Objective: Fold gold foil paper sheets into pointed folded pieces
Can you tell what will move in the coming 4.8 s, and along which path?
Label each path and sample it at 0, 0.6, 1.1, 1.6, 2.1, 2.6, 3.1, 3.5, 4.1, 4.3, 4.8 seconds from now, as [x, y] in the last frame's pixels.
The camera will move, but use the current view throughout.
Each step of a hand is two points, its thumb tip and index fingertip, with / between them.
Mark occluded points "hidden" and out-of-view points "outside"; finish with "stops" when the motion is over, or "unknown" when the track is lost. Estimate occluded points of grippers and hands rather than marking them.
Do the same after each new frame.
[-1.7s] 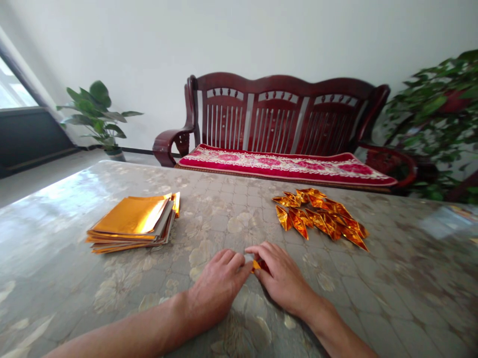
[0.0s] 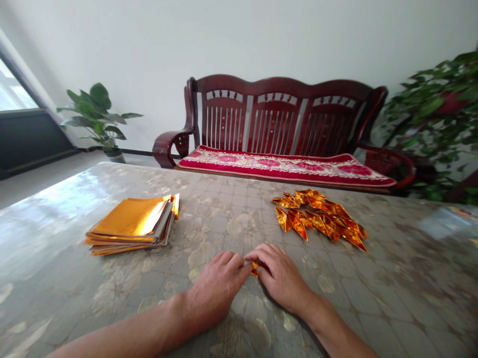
right hand: [260, 265]/[245, 261] [261, 268]/[246, 264] [260, 268]/[246, 265] [259, 266]/[246, 265] [260, 262]/[246, 265] [268, 259]/[256, 250] [258, 260]/[249, 259] stops

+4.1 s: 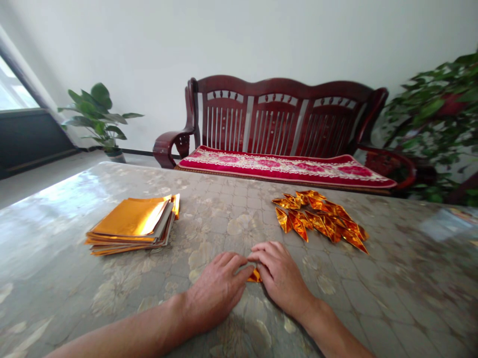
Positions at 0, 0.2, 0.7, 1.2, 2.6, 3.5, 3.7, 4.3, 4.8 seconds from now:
folded gold foil paper: [255, 274] [255, 274] [255, 275] [254, 275] [257, 275] [260, 277] [260, 276] [259, 278] [257, 288]
left hand: [243, 281]/[257, 273] [242, 281]/[257, 272] [241, 281]/[257, 272] [241, 281]/[255, 273] [254, 297]/[250, 294] [257, 299]/[260, 288] [257, 298]/[260, 288] [255, 295]/[262, 280] [254, 294]/[258, 282]
right hand: [259, 261]/[247, 261] [259, 261]/[247, 261] [260, 261]/[247, 261] [260, 262]/[247, 261] [265, 256]/[261, 255] [267, 252]/[259, 245] [266, 255]/[258, 248] [260, 257]/[258, 260] [259, 256]/[257, 262]

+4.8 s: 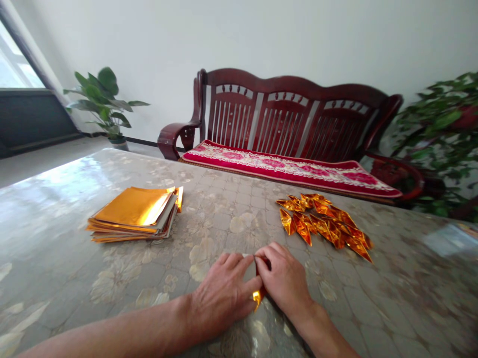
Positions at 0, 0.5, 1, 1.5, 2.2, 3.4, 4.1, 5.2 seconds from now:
left hand: [254, 294]/[259, 283] [255, 301]/[260, 281] [253, 301]/[252, 279] [255, 302]/[251, 279] [256, 304]/[251, 277] [256, 304]/[254, 270] [256, 305]/[255, 270] [255, 300]/[255, 275]
right hand: [261, 256]/[259, 262] [258, 255]/[257, 265] [257, 258]/[256, 266] [257, 260]/[256, 268] [263, 265]/[250, 258] [270, 268]/[270, 276] [269, 270]/[267, 282] [265, 274]/[263, 285]

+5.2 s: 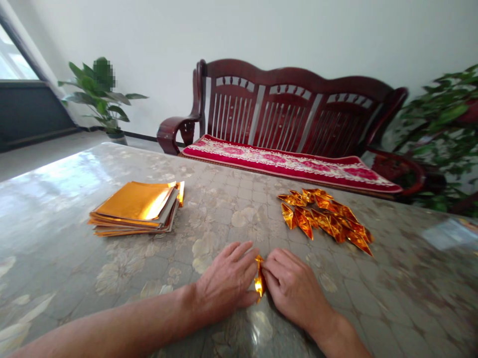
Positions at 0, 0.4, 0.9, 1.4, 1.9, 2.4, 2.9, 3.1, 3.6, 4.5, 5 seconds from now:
left hand: [257, 292]/[258, 268] [255, 289]/[258, 271] [256, 290]/[260, 268] [256, 291]/[261, 268] [256, 293]/[260, 268] [256, 292]/[261, 268] [254, 289]/[261, 268] [255, 290]/[261, 267] [241, 273]/[259, 266] [247, 271]/[260, 267] [247, 277]/[259, 269]
right hand: [267, 267]/[265, 277] [266, 264]/[259, 267] [278, 271]/[268, 278] [278, 269]/[270, 276] [268, 272]/[272, 274] [268, 267]/[269, 272] [262, 274]/[266, 278] [263, 273]/[266, 278] stops

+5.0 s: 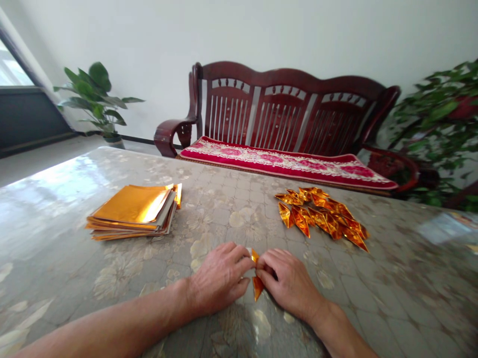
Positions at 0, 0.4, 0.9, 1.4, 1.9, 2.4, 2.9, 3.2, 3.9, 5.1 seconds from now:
folded gold foil paper: [257, 275] [257, 274] [257, 269] [261, 275] [261, 275] [260, 273] [259, 276] [258, 272] [258, 269] [254, 259]
left hand: [245, 277]/[257, 268] [244, 277]/[258, 259] [236, 263]/[253, 245] [242, 259]/[256, 257] [250, 263]/[250, 263] [245, 269]/[241, 273] [250, 275]/[249, 280] [251, 274]/[247, 279] [250, 269]/[245, 274] [248, 262]/[243, 269]
right hand: [262, 269]/[264, 275] [261, 265]/[262, 271] [263, 257]/[256, 252] [263, 260]/[253, 262] [262, 260]/[252, 262] [262, 264]/[254, 262] [263, 267]/[255, 267] [263, 267]/[258, 267] [267, 281]/[264, 280] [262, 262]/[263, 268]

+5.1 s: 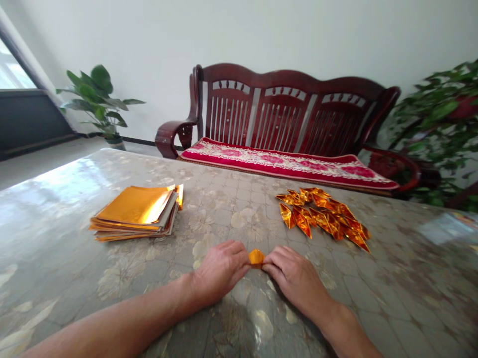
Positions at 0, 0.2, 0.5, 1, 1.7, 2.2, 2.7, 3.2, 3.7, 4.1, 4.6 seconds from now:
left hand: [250, 263]/[245, 269] [250, 260]/[243, 267] [249, 257]/[242, 265] [249, 255]/[242, 261] [249, 257]/[241, 259] [249, 256]/[242, 257] [249, 257]/[243, 259] [246, 257]/[242, 261] [246, 258]/[243, 259] [246, 256]/[246, 257] [243, 255]/[246, 257]
right hand: [264, 262]/[265, 269] [264, 262]/[268, 268] [264, 261]/[268, 267] [264, 260]/[266, 264] [263, 259]/[266, 261] stops

